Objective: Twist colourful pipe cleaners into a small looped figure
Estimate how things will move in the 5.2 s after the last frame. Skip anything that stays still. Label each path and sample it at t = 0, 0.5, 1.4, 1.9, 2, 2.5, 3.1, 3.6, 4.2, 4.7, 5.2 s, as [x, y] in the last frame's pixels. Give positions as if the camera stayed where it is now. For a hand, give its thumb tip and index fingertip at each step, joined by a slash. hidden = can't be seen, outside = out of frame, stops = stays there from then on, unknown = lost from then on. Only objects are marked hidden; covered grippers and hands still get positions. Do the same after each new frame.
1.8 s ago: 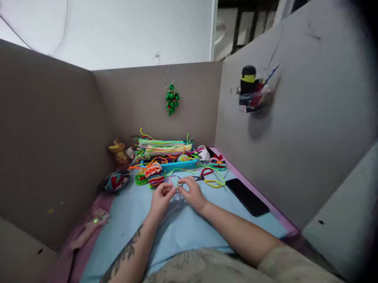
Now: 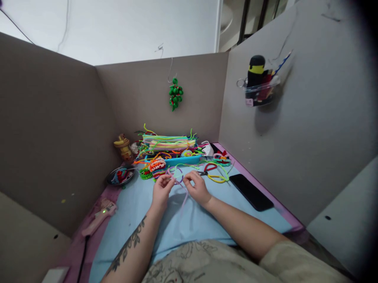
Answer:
looped pink, green and purple pipe cleaner figure: [176, 176] [170, 175] [174, 179] [177, 179] [178, 179] [179, 179] [182, 183] [183, 180] [181, 179] [180, 179] [177, 177]
left hand: [176, 180]/[171, 177] [168, 176]/[164, 175] [174, 179]/[172, 177] [179, 183]/[176, 181] [180, 184]/[177, 181] [180, 184]/[177, 181] [180, 184]/[177, 179] [178, 184]/[175, 177] [179, 183]/[176, 178] [178, 181]/[175, 178] [176, 180]/[172, 177]
right hand: [185, 180]/[183, 181] [179, 193]/[174, 193] [182, 188]/[177, 177] [182, 183]/[181, 182] [182, 182]/[182, 183] [183, 181]/[183, 180] [184, 179]/[184, 182] [183, 178]/[183, 180] [182, 179]/[183, 180] [193, 170]/[192, 164] [194, 168]/[192, 168]

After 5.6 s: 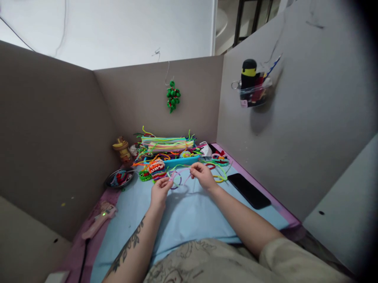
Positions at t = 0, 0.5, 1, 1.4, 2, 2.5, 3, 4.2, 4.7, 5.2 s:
left hand: [174, 181]/[169, 179] [177, 182]/[172, 180] [176, 182]/[171, 180] [170, 181]/[167, 178] [173, 188]/[170, 185] [166, 186]/[165, 179] [166, 184]/[165, 178] [175, 182]/[172, 180] stops
right hand: [191, 169]/[191, 170] [190, 169]/[192, 170] [181, 184]/[183, 184] [182, 180]/[182, 179] [175, 192]/[175, 195] [179, 189]/[178, 190] [182, 186]/[180, 185] [180, 183]/[176, 182] [181, 183]/[176, 181] [179, 183]/[178, 185]

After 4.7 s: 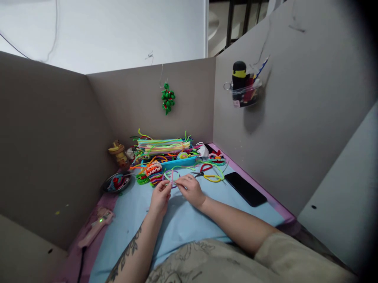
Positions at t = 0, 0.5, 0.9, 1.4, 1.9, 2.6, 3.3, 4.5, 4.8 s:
right hand: [178, 185]/[173, 183] [177, 185]/[176, 187] [179, 187]/[174, 186] [173, 199]/[169, 201] [179, 188]/[176, 189] [183, 180]/[182, 182] [171, 189]/[171, 199] [175, 190]/[177, 195] [174, 190]/[176, 191]

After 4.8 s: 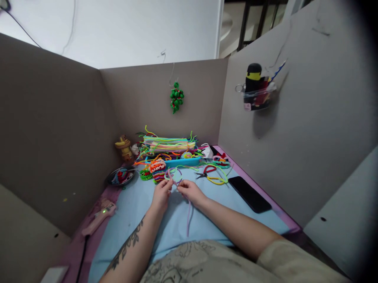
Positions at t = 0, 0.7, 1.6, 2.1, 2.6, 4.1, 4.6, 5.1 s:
left hand: [173, 180]/[172, 186] [173, 180]/[173, 184] [178, 183]/[176, 187] [178, 183]/[176, 188] [179, 188]/[177, 191] [175, 182]/[174, 178] [174, 182]/[174, 177] [174, 183]/[170, 178]
right hand: [177, 188]/[179, 190] [180, 182]/[182, 184] [183, 181]/[181, 182] [182, 183]/[180, 185] [183, 184]/[179, 185] [180, 184]/[179, 185] [183, 184]/[179, 185] [184, 178]/[185, 180]

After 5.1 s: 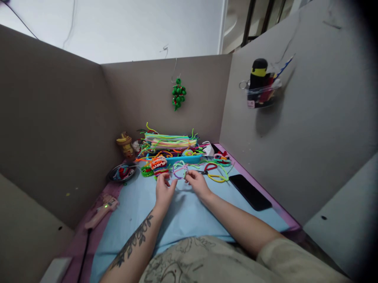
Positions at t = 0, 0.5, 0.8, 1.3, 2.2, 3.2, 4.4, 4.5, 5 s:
left hand: [175, 180]/[171, 175] [178, 180]/[177, 182] [176, 180]/[174, 178] [178, 185]/[181, 185] [176, 183]/[179, 182] [176, 183]/[178, 182] [176, 179]/[175, 176] [176, 178]/[176, 178] [177, 179]/[179, 183]
right hand: [185, 175]/[185, 177] [183, 178]/[184, 181] [184, 177]/[185, 180] [182, 181]/[183, 184] [183, 177]/[186, 183] [179, 182]/[177, 182] [185, 178]/[183, 179] stops

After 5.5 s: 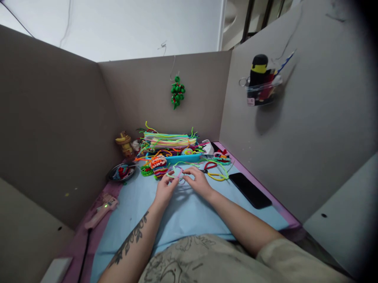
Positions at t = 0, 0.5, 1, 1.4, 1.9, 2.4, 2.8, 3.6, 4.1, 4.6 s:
right hand: [184, 176]/[182, 174] [187, 176]/[186, 178] [193, 169]/[193, 170] [192, 171]/[194, 170] [191, 171]/[193, 170] [188, 174]/[189, 175] [184, 184]/[179, 181] [175, 206]/[168, 205] [183, 179]/[181, 179] [182, 179]/[180, 179]

